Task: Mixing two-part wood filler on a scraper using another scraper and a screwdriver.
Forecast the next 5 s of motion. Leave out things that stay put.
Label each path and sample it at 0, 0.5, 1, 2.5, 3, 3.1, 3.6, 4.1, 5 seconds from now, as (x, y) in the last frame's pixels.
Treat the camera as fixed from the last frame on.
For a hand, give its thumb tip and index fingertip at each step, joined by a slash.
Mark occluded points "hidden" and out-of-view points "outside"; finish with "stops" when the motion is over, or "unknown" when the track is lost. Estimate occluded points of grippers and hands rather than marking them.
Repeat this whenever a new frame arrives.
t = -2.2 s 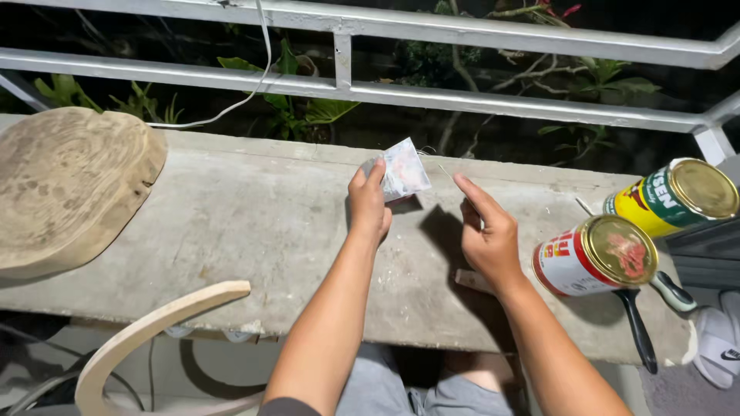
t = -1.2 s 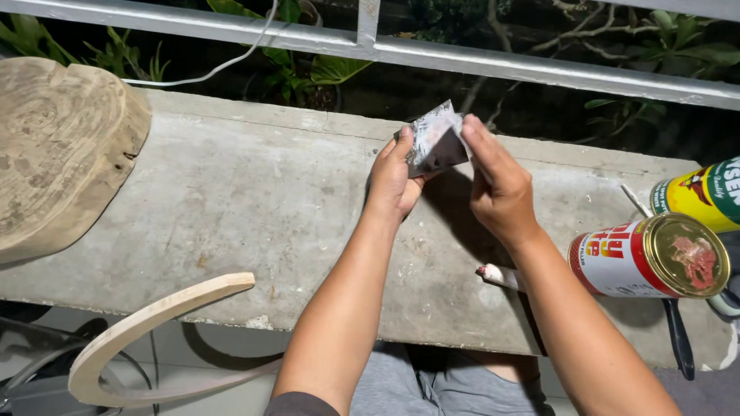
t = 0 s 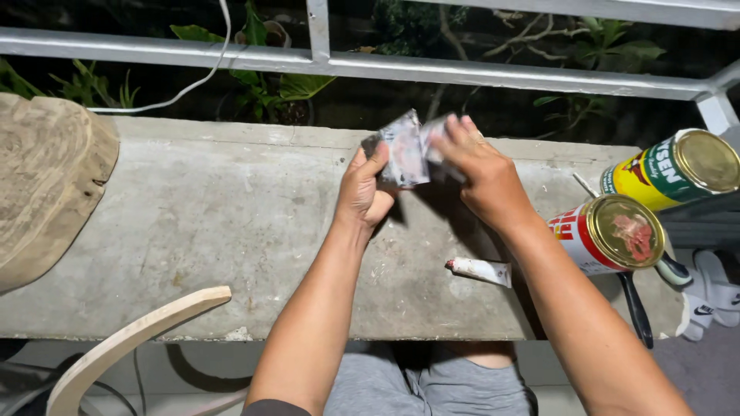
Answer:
metal scraper with white and pink residue: (395, 151) (406, 160) (417, 174) (407, 173) (387, 143) (386, 141) (388, 143) (390, 146) (381, 144)
metal scraper with white and black blotches: (443, 147) (478, 155) (440, 138) (457, 173) (435, 169) (425, 177) (402, 188) (412, 181) (401, 168)
left hand: (386, 138)/(385, 134) (398, 144)/(399, 142) (412, 156)/(412, 152) (405, 155)/(405, 152) (369, 134)/(375, 132) (366, 136)/(374, 132) (362, 138)/(369, 134) (371, 140)/(379, 138) (367, 142)/(374, 142)
right hand: (467, 162)/(431, 137) (491, 114)/(490, 109) (450, 97)/(456, 100) (450, 145)/(468, 129) (450, 178)/(435, 167) (438, 183)/(419, 176) (412, 190)/(389, 177) (433, 192)/(399, 173) (415, 182)/(391, 157)

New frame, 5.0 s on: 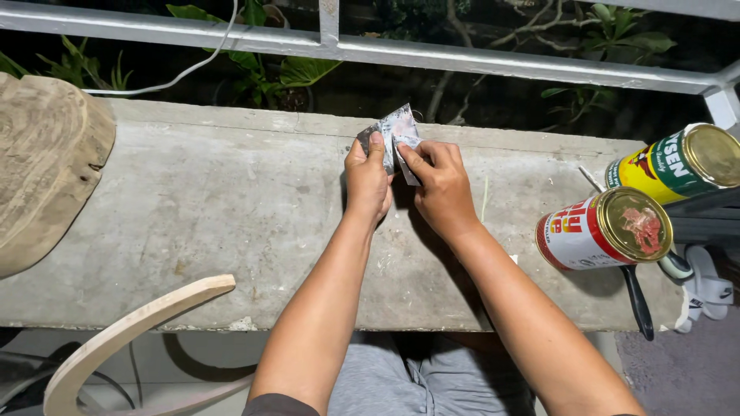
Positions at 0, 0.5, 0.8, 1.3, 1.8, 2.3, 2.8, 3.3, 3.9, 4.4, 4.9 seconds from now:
metal scraper with white and pink residue: (390, 134) (391, 143) (393, 145) (402, 156) (398, 143) (416, 151) (412, 153) (420, 160) (406, 143) (405, 135) (409, 143)
metal scraper with white and black blotches: (410, 159) (415, 147) (419, 151) (429, 140) (474, 114) (468, 110) (449, 136) (457, 153) (500, 166) (473, 154) (447, 143)
left hand: (376, 132)/(383, 132) (383, 134)/(389, 133) (385, 133)/(391, 134) (394, 139)/(399, 140) (384, 131)/(388, 127) (415, 145)/(415, 137) (414, 144)/(415, 137) (418, 149)/(421, 142) (403, 139)/(393, 132) (408, 152)/(413, 163) (421, 156)/(419, 168)
right hand: (424, 174)/(400, 148) (430, 162)/(404, 133) (437, 170)/(410, 140) (447, 166)/(423, 130) (474, 113)/(478, 81) (480, 98)/(483, 88) (447, 123)/(456, 109) (453, 143)/(461, 126) (483, 169)/(488, 138) (473, 163)/(461, 158) (460, 149)/(448, 145)

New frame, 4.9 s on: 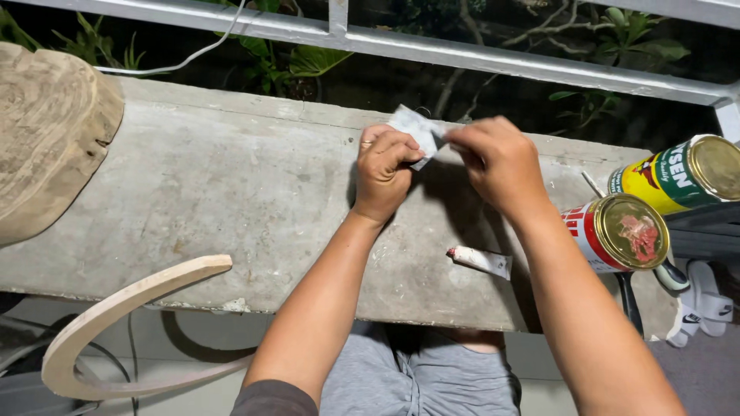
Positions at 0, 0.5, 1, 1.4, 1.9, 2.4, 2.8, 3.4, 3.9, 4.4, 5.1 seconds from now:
metal scraper with white and pink residue: (410, 134) (410, 130) (410, 131) (412, 129) (404, 124) (414, 129) (405, 130) (395, 128) (398, 137) (396, 134) (399, 131)
metal scraper with white and black blotches: (449, 136) (478, 114) (487, 157) (455, 111) (456, 165) (466, 143) (475, 122) (491, 129) (505, 122) (494, 131) (410, 162)
left hand: (422, 148)/(419, 160) (403, 139)/(407, 146) (401, 139)/(406, 141) (405, 146)/(415, 148) (398, 136)/(402, 136) (408, 139)/(413, 139) (407, 129)/(404, 128) (389, 124)/(382, 125) (391, 125)/(390, 128) (384, 127)/(379, 125) (379, 133)/(383, 129)
right hand: (461, 143)/(449, 139) (486, 104)/(485, 104) (488, 143)/(495, 143) (468, 127)/(459, 114) (459, 150)/(467, 157) (477, 113)/(465, 108) (483, 115)/(482, 119) (499, 122)/(496, 134) (512, 129)/(503, 134) (491, 138)/(507, 137) (423, 180)/(401, 147)

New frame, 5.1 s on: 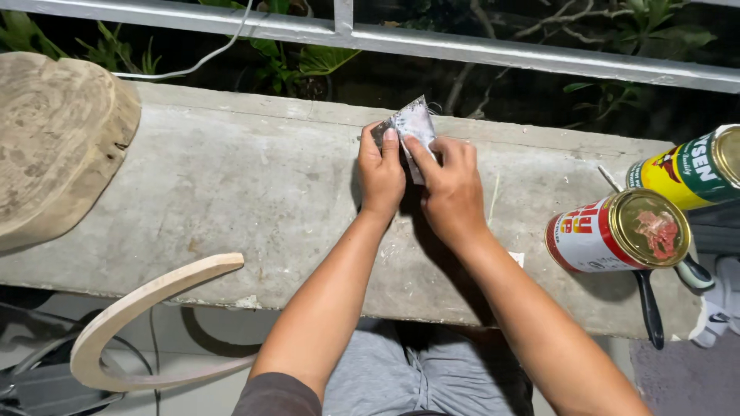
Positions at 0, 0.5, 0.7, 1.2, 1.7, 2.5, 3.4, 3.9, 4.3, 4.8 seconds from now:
metal scraper with white and pink residue: (407, 127) (406, 134) (405, 144) (410, 189) (416, 193) (413, 191) stops
metal scraper with white and black blotches: (419, 158) (452, 182) (477, 182) (451, 210) (435, 227) (431, 213) (428, 209) (433, 207) (426, 203) (426, 201)
left hand: (387, 130)/(391, 125) (389, 125)/(391, 113) (391, 139)/(390, 123) (401, 193)/(398, 184) (401, 199)/(386, 185) stops
right hand: (432, 176)/(409, 143) (468, 200)/(446, 168) (497, 205)/(476, 170) (471, 221)/(446, 203) (452, 231)/(434, 217) (451, 218)/(443, 222) (449, 213)/(444, 217) (453, 216)/(448, 221) (442, 214)/(438, 217) (442, 208)/(437, 214)

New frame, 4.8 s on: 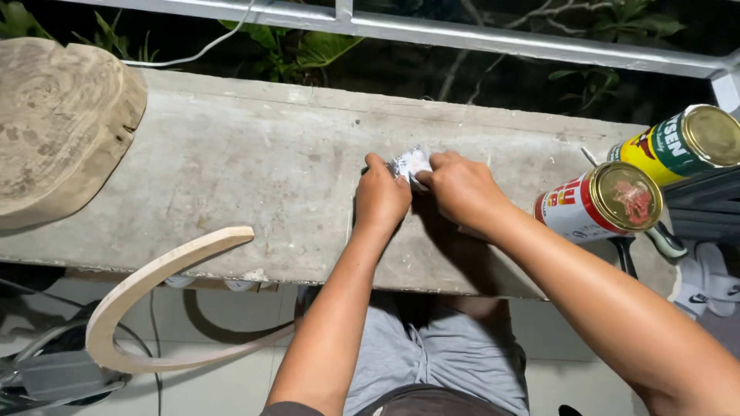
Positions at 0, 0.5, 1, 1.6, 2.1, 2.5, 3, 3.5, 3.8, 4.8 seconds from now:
metal scraper with white and pink residue: (408, 166) (404, 165) (406, 165) (402, 170) (404, 172) (397, 170) (397, 171) (411, 170) (409, 178) (428, 172)
metal scraper with white and black blotches: (421, 180) (413, 176) (416, 180) (417, 177) (421, 177) (416, 172) (416, 176) (497, 122) (478, 143) (473, 154)
left hand: (399, 179)/(382, 167) (400, 179)/(383, 168) (402, 178)/(384, 167) (397, 179)/(382, 170) (397, 180)/(382, 169) (396, 179)/(381, 167) (400, 180)/(383, 169) (404, 181)/(395, 168) (398, 183)/(398, 168) (418, 167)/(427, 160)
right hand: (436, 186)/(431, 193) (424, 177)/(420, 182) (430, 185)/(428, 190) (431, 183)/(429, 187) (433, 181)/(431, 185) (423, 166)/(422, 168) (428, 169)/(425, 173) (492, 116)/(517, 95) (480, 125)/(499, 107) (465, 141)/(476, 123)

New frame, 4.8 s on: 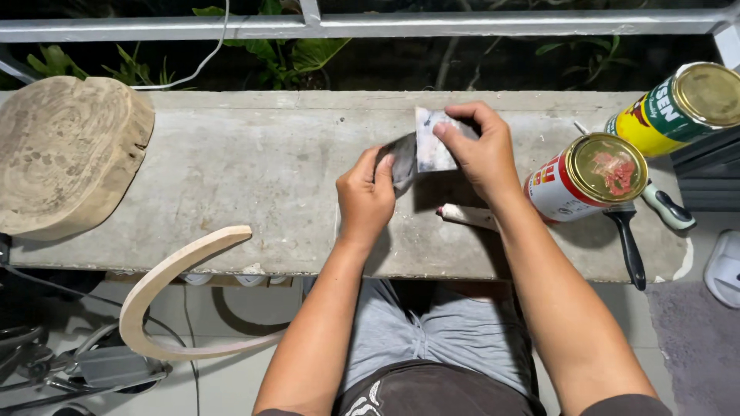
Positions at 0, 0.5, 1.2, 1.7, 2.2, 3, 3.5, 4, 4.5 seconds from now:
metal scraper with white and pink residue: (397, 161) (383, 144) (380, 133) (376, 123) (384, 133) (356, 115) (356, 127) (376, 166) (390, 175)
metal scraper with white and black blotches: (445, 139) (467, 161) (428, 144) (430, 131) (434, 138) (441, 149) (482, 116) (371, 210) (398, 199)
left hand: (386, 157)/(394, 149) (377, 157)/(389, 154) (383, 159)/(392, 146) (380, 138)/(386, 135) (371, 140)/(381, 138) (349, 133)/(358, 140) (351, 132)/(340, 132) (384, 164)/(417, 162) (397, 169)/(422, 178)
right hand: (436, 127)/(446, 108) (470, 161)/(468, 147) (452, 148)/(436, 150) (433, 113)/(439, 118) (444, 140)/(437, 134) (442, 140)/(453, 138) (490, 101)/(499, 102) (381, 218)/(369, 208) (404, 191)/(384, 172)

